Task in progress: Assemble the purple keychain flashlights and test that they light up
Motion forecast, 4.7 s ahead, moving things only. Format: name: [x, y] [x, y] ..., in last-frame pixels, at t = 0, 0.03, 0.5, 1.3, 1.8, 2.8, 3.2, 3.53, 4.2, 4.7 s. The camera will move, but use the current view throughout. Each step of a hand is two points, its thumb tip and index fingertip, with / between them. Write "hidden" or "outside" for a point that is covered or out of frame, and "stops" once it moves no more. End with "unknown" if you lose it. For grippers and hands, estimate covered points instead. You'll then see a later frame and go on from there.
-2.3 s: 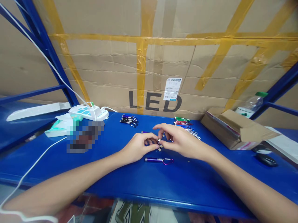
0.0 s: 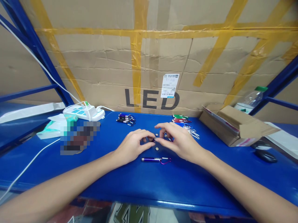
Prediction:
silver button battery: [157, 149] [157, 149] [157, 149] [157, 139] [157, 140] hidden hidden hidden hidden hidden
left hand: [154, 143]/[155, 140] [153, 143]/[155, 140] [151, 138]/[153, 134] [153, 143]/[156, 140] [154, 143]/[156, 140] [153, 141]/[155, 134] [153, 141]/[153, 136] [153, 142]/[153, 136] [154, 142]/[155, 137] [153, 141]/[156, 138]
right hand: [158, 138]/[155, 129] [159, 137]/[156, 130] [159, 151]/[159, 145] [160, 140]/[157, 133] [160, 141]/[155, 133] [172, 127]/[172, 128] [169, 136]/[171, 139] [168, 136]/[172, 137] [161, 132]/[163, 134] [160, 137]/[161, 139]

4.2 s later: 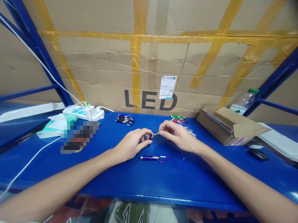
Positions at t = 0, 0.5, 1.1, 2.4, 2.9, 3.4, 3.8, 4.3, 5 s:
left hand: [152, 141]/[153, 136] [152, 140]/[154, 137] [151, 139]/[153, 137] [152, 142]/[151, 142] [151, 142]/[151, 145] [151, 140]/[151, 139] stops
right hand: [159, 131]/[161, 133] [158, 136]/[159, 138] [157, 137]/[157, 139] [155, 142]/[160, 144] [157, 142]/[160, 144] [154, 138]/[158, 142] [158, 139]/[156, 140] [154, 140]/[158, 143] [157, 137]/[158, 141]

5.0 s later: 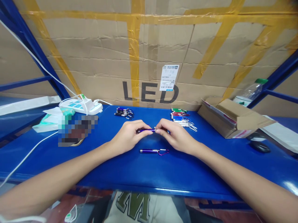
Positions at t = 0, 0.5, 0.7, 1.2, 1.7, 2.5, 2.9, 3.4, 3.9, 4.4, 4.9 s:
left hand: [153, 131]/[152, 132] [151, 134]/[149, 134] [150, 133]/[148, 136] [152, 132]/[150, 130] [150, 129]/[151, 130] [152, 130]/[152, 133] [153, 131]/[152, 132] [151, 126]/[150, 127] [150, 125]/[150, 126] [151, 126]/[151, 127] [152, 127]/[151, 128]
right hand: [157, 130]/[158, 134] [152, 131]/[158, 135] [155, 134]/[160, 136] [154, 127]/[157, 132] [168, 120]/[167, 122] [158, 132]/[157, 133] [157, 131]/[158, 133] [168, 124]/[170, 126] [167, 131]/[170, 130] [168, 132]/[168, 133] [164, 131]/[165, 134]

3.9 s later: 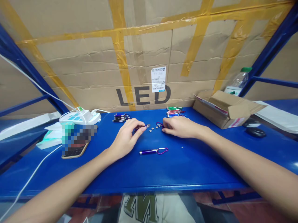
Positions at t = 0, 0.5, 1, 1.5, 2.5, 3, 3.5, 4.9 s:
purple flashlight body: [142, 127] [141, 127] [144, 131] [144, 133] [142, 130] [142, 130] [142, 131] [145, 137]
purple end cap with carabiner: [158, 130] [158, 130] [158, 130] [158, 130] [158, 130] [158, 130] [154, 134] [152, 135]
left hand: [145, 127]/[146, 128] [146, 127]/[147, 128] [148, 129]/[148, 130] [147, 130]/[149, 130] [146, 130]/[149, 131] [146, 130]/[149, 131] [147, 131]/[149, 131] [150, 140]/[153, 138]
right hand: [164, 130]/[167, 129] [165, 131]/[165, 132] [161, 131]/[162, 133] [160, 128]/[163, 131] [163, 130]/[156, 127] [165, 132]/[158, 130] [160, 132]/[162, 134] [157, 134]/[154, 135]

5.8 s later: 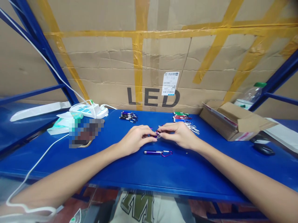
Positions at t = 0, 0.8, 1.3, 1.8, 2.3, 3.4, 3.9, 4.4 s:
purple flashlight body: [150, 135] [150, 132] [149, 132] [152, 144] stops
purple flashlight body: hidden hidden hidden [148, 128] [148, 128] [147, 128] [149, 132] [151, 134]
purple end cap with carabiner: [159, 134] [160, 131] [161, 132] [165, 144] [166, 147] stops
left hand: [156, 139]/[158, 137] [154, 133]/[155, 132] [153, 133]/[154, 131] [156, 144]/[156, 143] [158, 144]/[157, 145] [152, 131]/[152, 128] [157, 137]/[154, 132] [157, 138]/[157, 137]
right hand: [160, 135]/[157, 135] [161, 133]/[157, 130] [163, 135]/[158, 132] [166, 145]/[168, 145] [164, 133]/[162, 135] [162, 137]/[156, 132] [163, 133]/[157, 125] [160, 133]/[154, 121]

